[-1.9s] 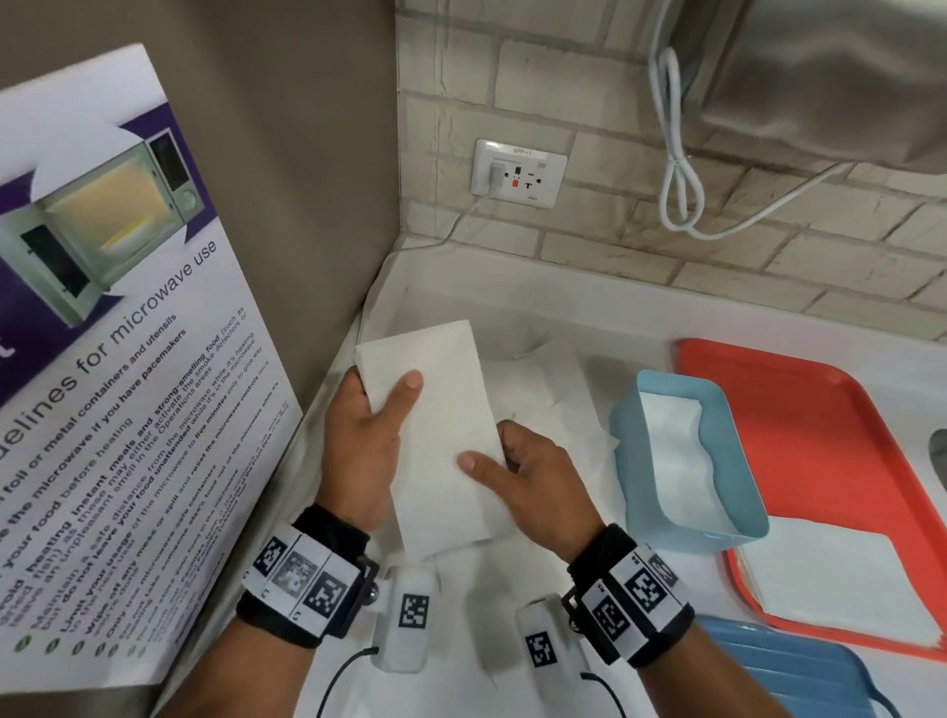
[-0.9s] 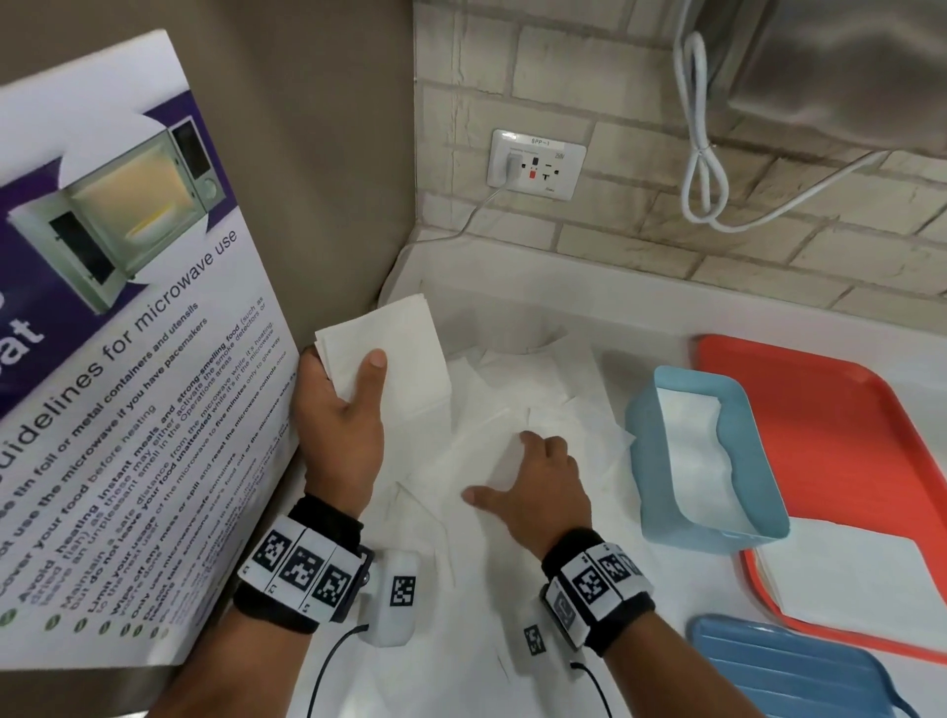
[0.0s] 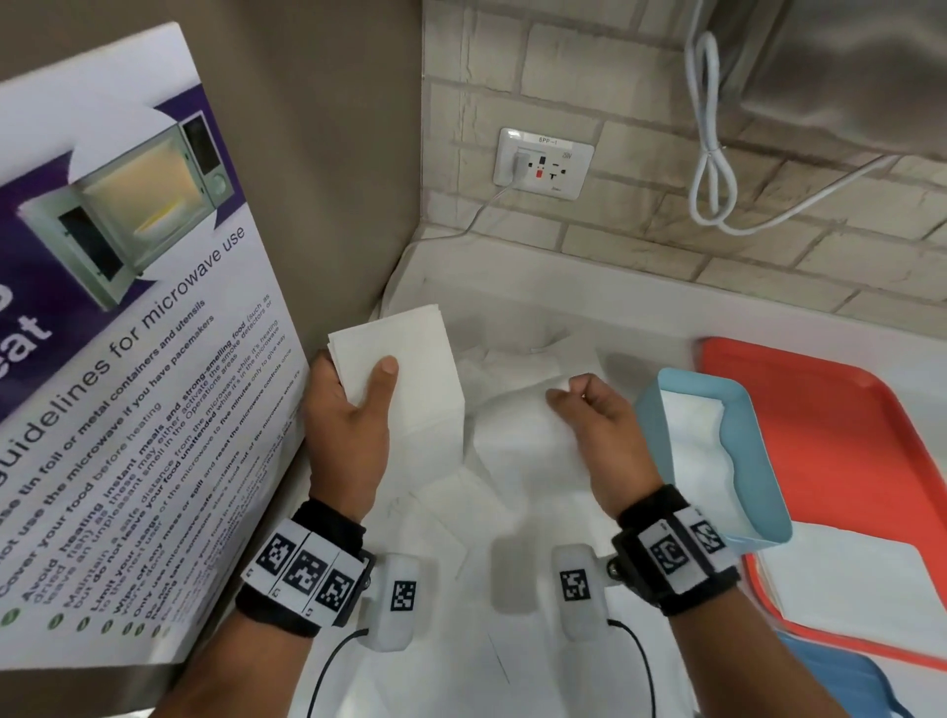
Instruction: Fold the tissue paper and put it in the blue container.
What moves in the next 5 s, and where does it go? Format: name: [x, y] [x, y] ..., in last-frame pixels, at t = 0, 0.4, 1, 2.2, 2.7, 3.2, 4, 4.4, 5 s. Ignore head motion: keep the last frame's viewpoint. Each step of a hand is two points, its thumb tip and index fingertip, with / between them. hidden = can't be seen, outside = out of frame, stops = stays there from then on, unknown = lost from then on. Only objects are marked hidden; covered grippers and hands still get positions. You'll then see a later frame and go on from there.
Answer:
stack of folded white tissues: [410, 395] [407, 368] [483, 450] [403, 411] [402, 411] [407, 390] [457, 437] [483, 461] [474, 432]
white tissue sheet: [530, 441] [496, 451] [489, 458] hidden hidden hidden hidden hidden hidden
white tissue sheet: hidden hidden hidden [497, 394] [486, 383] [597, 361] [485, 457] [485, 466] hidden
left hand: [385, 354]/[370, 348] [459, 367]/[448, 361] [431, 373]/[435, 368] [383, 371]/[380, 366] [377, 371]/[377, 367] [383, 347]/[383, 339] [465, 383]/[489, 378] [463, 366]/[484, 372] [466, 380]/[442, 346]
right hand: [550, 397]/[576, 413] [528, 387]/[550, 405] [517, 399]/[531, 420] [477, 399]/[506, 385] [521, 374]/[520, 364] [614, 320]/[616, 319] [464, 400]/[473, 382] [459, 393]/[483, 347] [489, 398]/[486, 392]

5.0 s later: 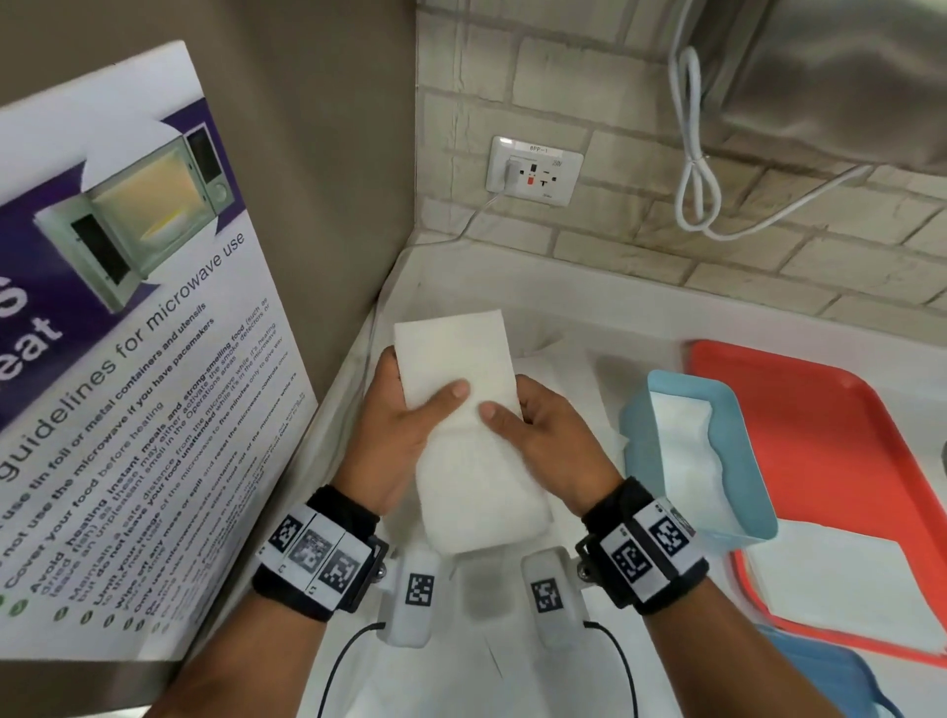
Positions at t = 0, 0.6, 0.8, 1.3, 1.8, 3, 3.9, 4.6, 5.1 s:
stack of folded white tissues: [468, 432] [428, 414] [410, 398] [409, 402] [414, 402] [455, 427] [488, 407] [502, 443] [499, 440]
white tissue sheet: hidden hidden [529, 461] [529, 461] [546, 441] [499, 461] hidden hidden hidden
left hand: [459, 382]/[436, 349] [432, 401]/[394, 358] [423, 390]/[385, 347] [423, 393]/[382, 344] [422, 395]/[392, 347] [454, 363]/[475, 362] [426, 400]/[407, 365] [453, 449]/[441, 423] [462, 447]/[444, 422]
right hand: [482, 399]/[479, 393] [482, 477]/[483, 466] [546, 455]/[547, 451] [529, 434]/[536, 421] [563, 387]/[582, 388] [464, 369]/[473, 370] [545, 436]/[552, 423] [545, 478]/[570, 432] [539, 474]/[553, 452]

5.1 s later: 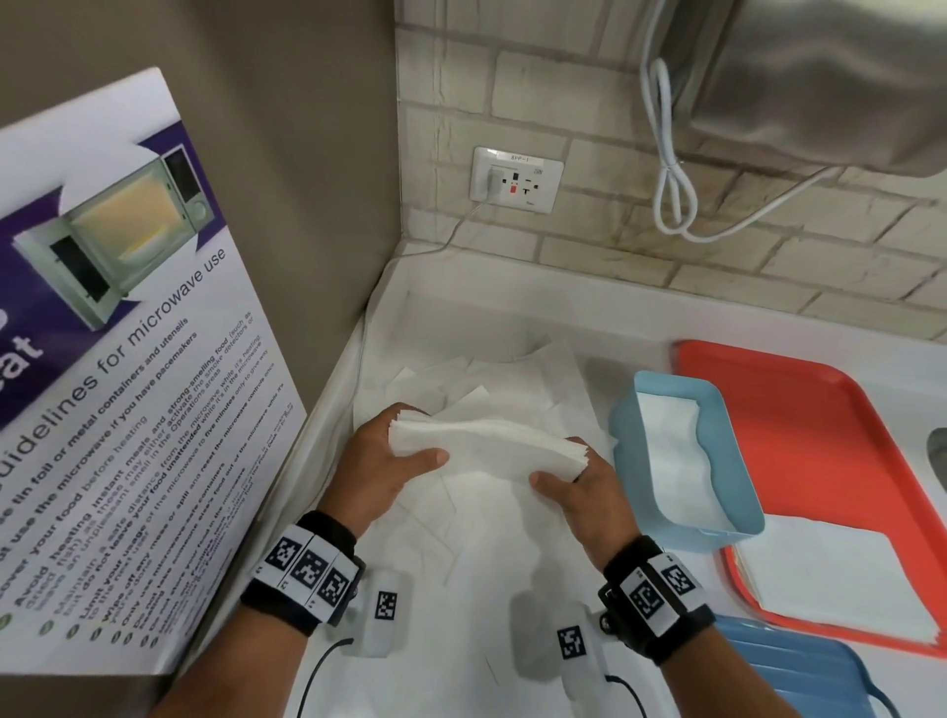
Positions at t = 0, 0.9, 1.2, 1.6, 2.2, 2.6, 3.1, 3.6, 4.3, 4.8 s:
stack of folded white tissues: [488, 444] [490, 443] [487, 445] [556, 444] [695, 455] [681, 459] [675, 459] [699, 463] [685, 453] [680, 453]
left hand: [450, 452]/[433, 428] [453, 440]/[434, 434] [450, 447]/[436, 420] [514, 388]/[514, 350] [669, 382]/[687, 359] [666, 396]/[673, 395] [651, 406]/[656, 408] [687, 431]/[693, 423] [680, 470]/[690, 429] [579, 404]/[576, 409]
right hand: [529, 477]/[542, 454] [531, 460]/[538, 443] [534, 462]/[543, 452] [601, 476]/[625, 429] [722, 489]/[743, 469] [708, 496]/[708, 495] [681, 509]/[700, 503] [656, 536]/[671, 526] [664, 530]/[646, 509] [676, 496]/[681, 491]

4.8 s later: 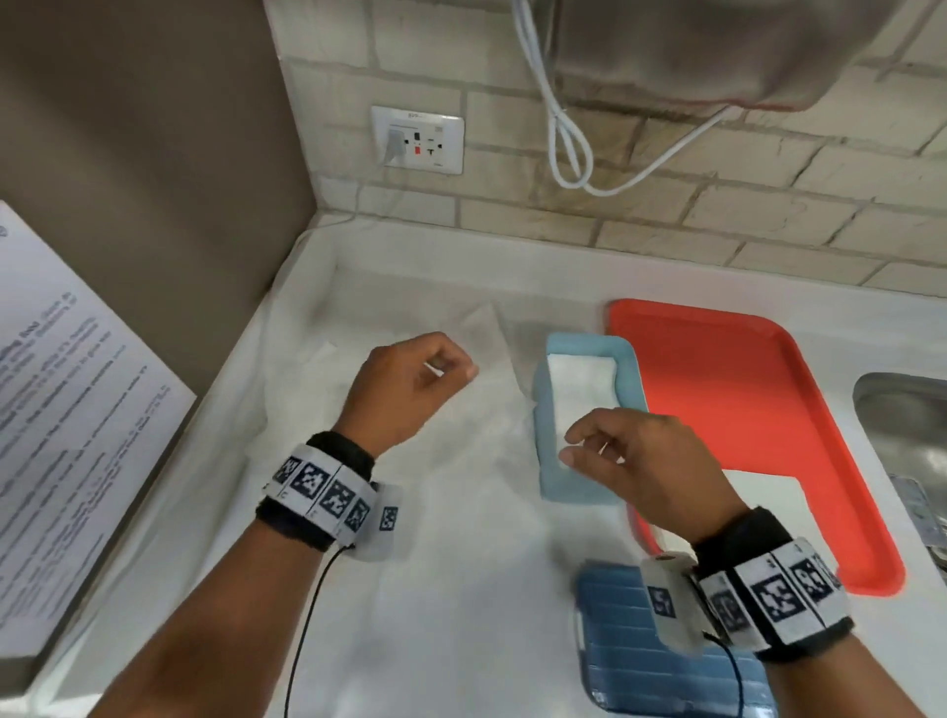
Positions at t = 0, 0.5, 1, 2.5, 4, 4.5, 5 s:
white folded tissues: [459, 422] [459, 422] [427, 418] [358, 399] [385, 429] [393, 414] [428, 416]
white tissue sheet: hidden hidden hidden [427, 419] [380, 398] [378, 408] [384, 413]
left hand: [469, 370]/[465, 375] [312, 441]/[315, 449] [331, 441]/[326, 438] [290, 387]/[294, 368] [285, 353]/[334, 345] [337, 367]/[345, 350] [370, 373]/[386, 362]
right hand: [559, 455]/[569, 449] [405, 406]/[446, 380] [396, 394]/[415, 388] [425, 414]/[430, 395] [404, 379]/[391, 387] [391, 391]/[404, 388] [388, 355]/[397, 346]

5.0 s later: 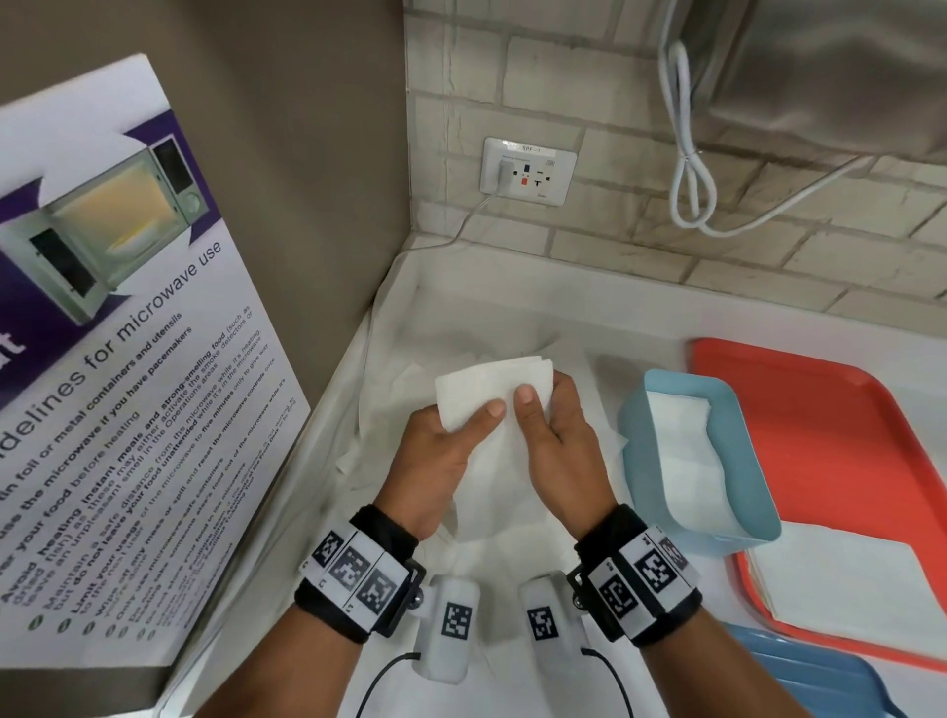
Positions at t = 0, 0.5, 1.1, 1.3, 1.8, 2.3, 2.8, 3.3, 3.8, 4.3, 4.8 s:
white folded tissues: [494, 441] [488, 437] [498, 446] [492, 444] [419, 383] [406, 377] [396, 366] [454, 361] [467, 383] [476, 421] [485, 459]
white tissue sheet: hidden hidden hidden hidden hidden [500, 448] [522, 421] [460, 490] [491, 489] [476, 501] [478, 477]
left hand: [498, 401]/[506, 390] [493, 405]/[493, 386] [484, 381]/[482, 386] [476, 367]/[471, 385] [407, 349]/[399, 331] [391, 345]/[380, 327] [384, 343]/[372, 327] [466, 370]/[434, 306] [495, 402]/[518, 388] [471, 374]/[500, 385] [477, 401]/[496, 377]
right hand: [523, 385]/[519, 375] [521, 374]/[527, 417] [524, 368]/[522, 406] [517, 371]/[522, 415] [557, 394]/[552, 399] [475, 450]/[475, 415] [533, 394]/[527, 366] [478, 419]/[480, 370] [473, 403]/[488, 383] [472, 417]/[486, 343] [490, 371]/[525, 329]

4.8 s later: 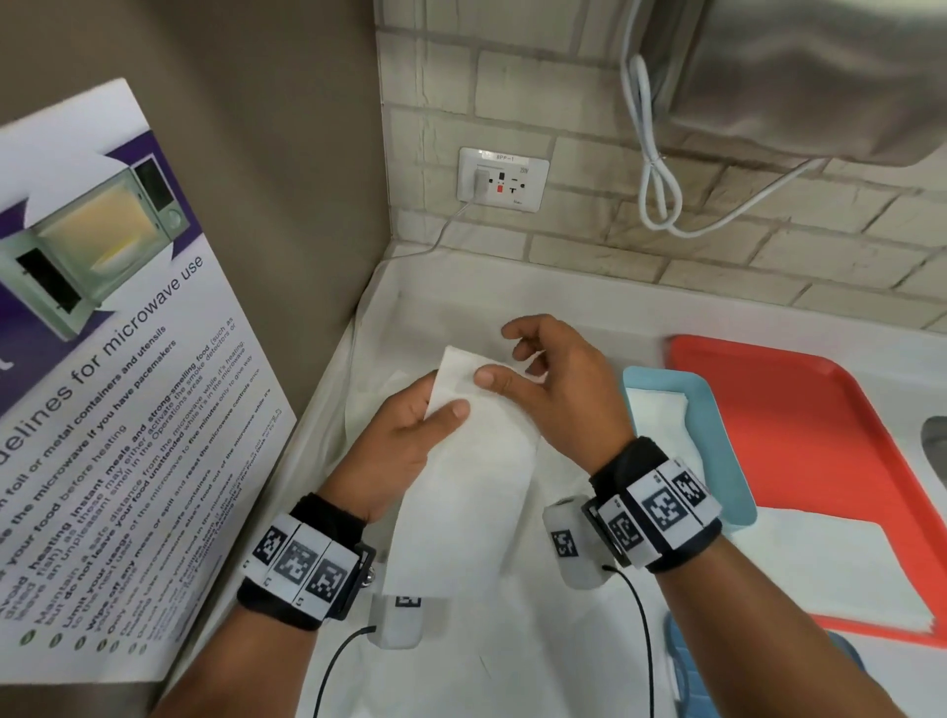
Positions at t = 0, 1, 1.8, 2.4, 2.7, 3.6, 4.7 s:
white folded tissues: [471, 459] [460, 435] [400, 394] [379, 385] [377, 377] [424, 419] [479, 439]
white tissue sheet: [465, 477] [460, 435] hidden hidden hidden hidden hidden
white tissue sheet: hidden hidden hidden [492, 512] [476, 505] [504, 357] [484, 442]
left hand: [460, 402]/[478, 379] [428, 354]/[427, 367] [376, 354]/[350, 348] [378, 365]/[363, 348] [380, 373]/[369, 359] [426, 372]/[415, 344] [449, 390]/[454, 377]
right hand: [471, 372]/[504, 331] [470, 417]/[470, 400] [527, 446]/[528, 450] [471, 498]/[466, 482] [466, 471]/[457, 459] [560, 296]/[551, 316] [524, 383]/[509, 376]

